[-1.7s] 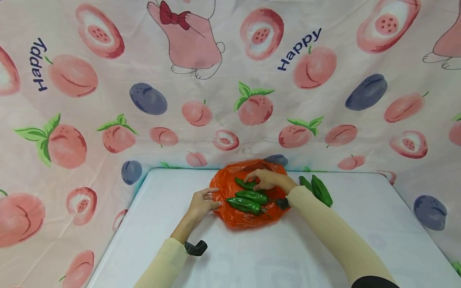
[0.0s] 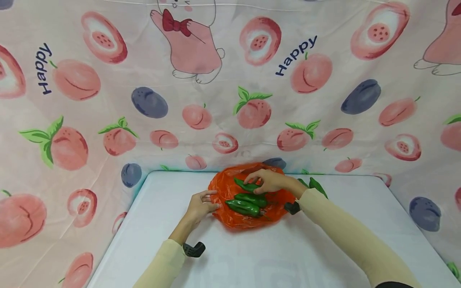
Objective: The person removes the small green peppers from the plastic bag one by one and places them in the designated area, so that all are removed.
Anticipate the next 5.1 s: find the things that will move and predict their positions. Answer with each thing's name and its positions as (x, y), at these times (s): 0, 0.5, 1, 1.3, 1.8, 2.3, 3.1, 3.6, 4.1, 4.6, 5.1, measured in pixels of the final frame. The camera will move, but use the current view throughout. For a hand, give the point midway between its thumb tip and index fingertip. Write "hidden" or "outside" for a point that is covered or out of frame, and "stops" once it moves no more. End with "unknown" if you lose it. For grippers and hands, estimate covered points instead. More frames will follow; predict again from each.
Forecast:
small green pepper: (248, 186) (247, 183) (246, 183) (249, 182) (266, 180) (285, 180) (330, 184) (345, 187) (345, 187) (339, 186) (335, 189)
right hand: (250, 188) (249, 184) (249, 184) (253, 183) (268, 181) (287, 182) (331, 185) (346, 187) (345, 186) (339, 184) (332, 187)

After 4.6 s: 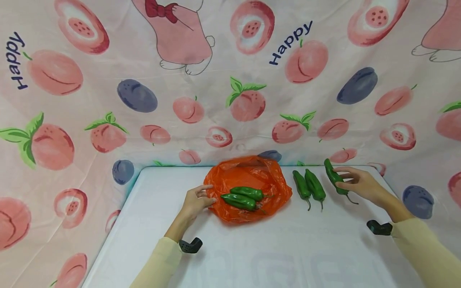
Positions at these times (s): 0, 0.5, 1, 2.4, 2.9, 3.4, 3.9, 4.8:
small green pepper: (335, 178) (330, 180) (328, 184) stops
right hand: (334, 176) (328, 179) (326, 182) (323, 183) (324, 185) (327, 185) (328, 182) (319, 183)

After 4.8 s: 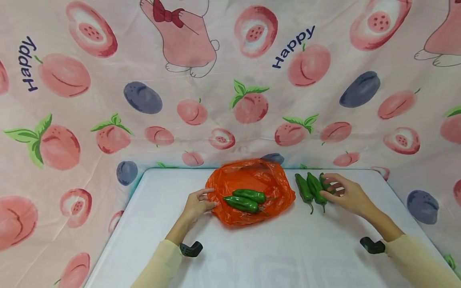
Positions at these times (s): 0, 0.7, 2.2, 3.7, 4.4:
right hand: (321, 186) (293, 184) (249, 192) stops

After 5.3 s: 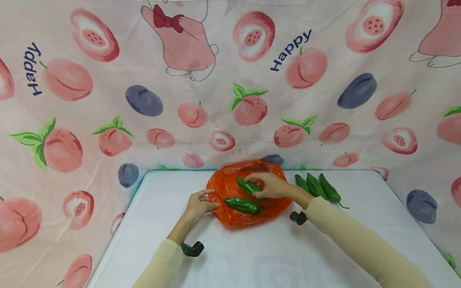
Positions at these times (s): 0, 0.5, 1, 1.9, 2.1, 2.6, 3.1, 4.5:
small green pepper: (251, 189) (253, 192) (266, 198) (296, 212) (302, 215) (309, 220) (312, 225) (314, 227)
right hand: (249, 189) (252, 192) (264, 197) (295, 210) (300, 214) (308, 217) (311, 222) (311, 223)

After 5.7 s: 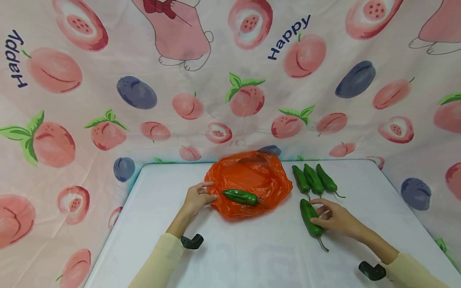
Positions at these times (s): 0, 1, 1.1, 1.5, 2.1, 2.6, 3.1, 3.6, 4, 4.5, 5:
right hand: (310, 212) (309, 201) (308, 199) (302, 193) (291, 188) (277, 185) (265, 182) (252, 182) (245, 184) (239, 189) (240, 195)

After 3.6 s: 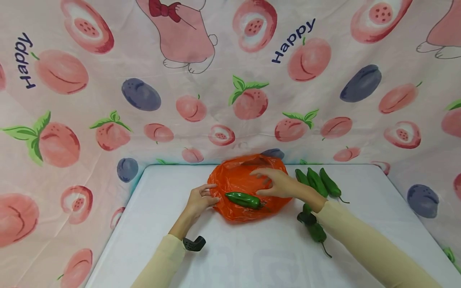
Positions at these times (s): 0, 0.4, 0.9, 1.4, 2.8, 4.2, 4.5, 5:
small green pepper: (244, 200) (244, 200) (244, 200) (244, 200) (244, 199) (251, 186) (260, 187) (279, 187)
right hand: (254, 185) (248, 187) (242, 192) (242, 198) (242, 198) (251, 188) (261, 188) (280, 189)

